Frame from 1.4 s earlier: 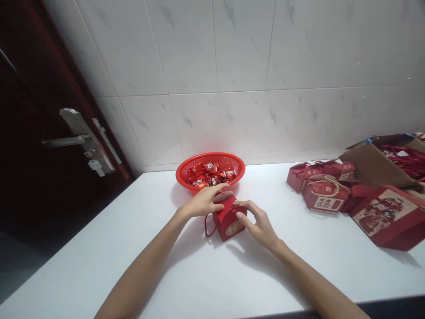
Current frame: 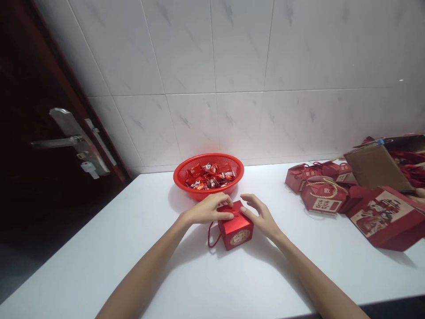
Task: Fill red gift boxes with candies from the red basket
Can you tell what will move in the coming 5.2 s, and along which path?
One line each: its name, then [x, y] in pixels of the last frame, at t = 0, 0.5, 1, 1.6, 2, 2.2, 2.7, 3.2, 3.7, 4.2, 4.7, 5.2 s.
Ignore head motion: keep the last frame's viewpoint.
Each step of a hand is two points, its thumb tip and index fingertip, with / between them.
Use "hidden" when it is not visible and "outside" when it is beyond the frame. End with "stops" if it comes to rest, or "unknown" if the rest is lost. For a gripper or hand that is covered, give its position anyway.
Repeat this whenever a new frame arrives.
red gift box with cord handle: [236, 226] [235, 227] [236, 228] [241, 228] [244, 230] [244, 230] [244, 231] [244, 230] [244, 230] [244, 230] [245, 229] [252, 227]
left hand: [235, 216]/[232, 210] [236, 207]/[231, 212] [233, 206]/[232, 203] [232, 216]/[239, 204] [239, 222]/[237, 212] [239, 223]/[236, 212] [240, 222]/[236, 214] [241, 222]/[236, 213] [241, 224]/[237, 215] [241, 224]/[239, 214] [240, 217]/[239, 217] [255, 222]/[246, 218]
right hand: [241, 206]/[239, 199] [238, 216]/[239, 212] [233, 201]/[231, 206] [236, 203]/[237, 211] [241, 209]/[241, 216] [241, 210]/[246, 213] [243, 205]/[240, 214] [244, 209]/[243, 216] [242, 209]/[242, 215] [243, 211]/[244, 217] [258, 201]/[256, 206] [256, 217]/[250, 208]

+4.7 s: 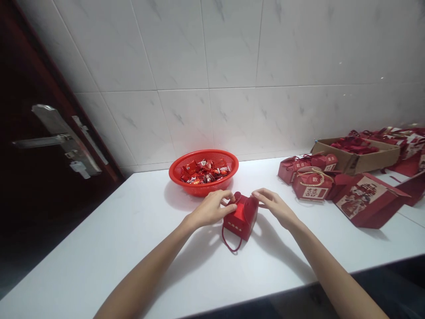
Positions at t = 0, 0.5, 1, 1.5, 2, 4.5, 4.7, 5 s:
red gift box with cord handle: [241, 217] [248, 216] [266, 207] [299, 190] [314, 186] [310, 186] stops
left hand: [236, 206]/[234, 207] [250, 210]/[242, 208] [263, 198]/[258, 195] [297, 180]/[290, 176] [308, 194]/[302, 179] unknown
right hand: [252, 191]/[251, 196] [251, 206]/[245, 199] [278, 195]/[283, 191] [308, 211]/[307, 205] [295, 212]/[294, 204] [251, 217]/[248, 216] [249, 217]/[246, 214] [240, 207]/[236, 203]

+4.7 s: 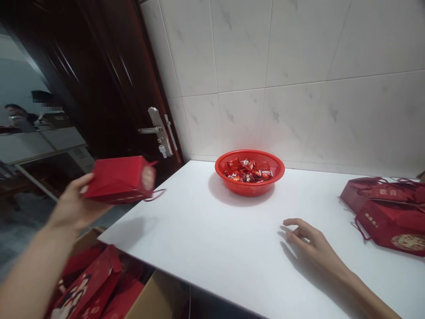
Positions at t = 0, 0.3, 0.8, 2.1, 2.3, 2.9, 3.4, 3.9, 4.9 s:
red gift box with cord handle: hidden [212, 190] [260, 212] [261, 218] [261, 217] [260, 216] [259, 217] [257, 224] [257, 210]
right hand: [286, 230]/[283, 226] [277, 216]/[273, 210] [281, 191]/[259, 192] [262, 208]/[259, 207] [271, 205]/[278, 205] [278, 205]/[286, 208] [277, 206]/[283, 208] [275, 220]/[266, 212] [262, 214]/[265, 191]

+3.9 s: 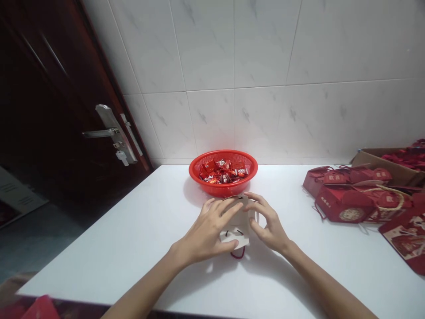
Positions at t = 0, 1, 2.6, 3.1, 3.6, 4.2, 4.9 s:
red gift box with cord handle: [237, 225] [236, 211] [235, 216] stops
handful of red wrapped candies: hidden hidden hidden [214, 172] [211, 154] [232, 162] [238, 163]
left hand: [238, 239]/[244, 204] [240, 220]/[241, 188] [219, 185]/[219, 181] [216, 181]/[215, 177] [217, 159]/[215, 151] [234, 158]/[234, 156] [211, 187]/[219, 185]
right hand: [252, 219]/[244, 212] [240, 216]/[242, 191] unknown

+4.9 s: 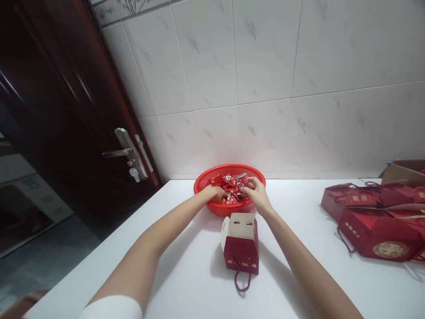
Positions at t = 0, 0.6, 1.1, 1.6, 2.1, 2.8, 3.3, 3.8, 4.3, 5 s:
left hand: [217, 205]/[226, 202] [222, 205]/[229, 200] [222, 186]/[222, 180] [222, 182]/[225, 175] [215, 204]/[221, 199] [228, 199]/[226, 201] [234, 206]/[237, 199] [229, 200]/[238, 197] [225, 184]/[227, 176] [226, 180]/[230, 179]

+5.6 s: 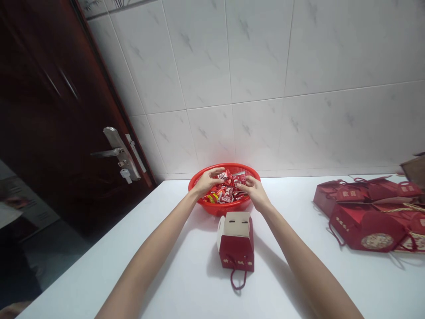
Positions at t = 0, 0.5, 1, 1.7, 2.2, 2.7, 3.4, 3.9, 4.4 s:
handful of red wrapped candies: [240, 179] [243, 176] [246, 179] [248, 183] [249, 182] [248, 181] [241, 180] stops
left hand: [225, 181]/[226, 170] [239, 181]/[237, 171] [241, 179]/[243, 174] [230, 207]/[231, 205] [233, 177]/[231, 175] [231, 174]/[228, 172] [235, 168]/[236, 171] [217, 198]/[217, 194] [223, 173]/[223, 170]
right hand: [235, 183]/[238, 180] [238, 178]/[240, 176] [242, 174]/[244, 174] [247, 174]/[249, 175] [246, 174]/[249, 175] [243, 174]/[245, 173] [240, 176]/[241, 174] stops

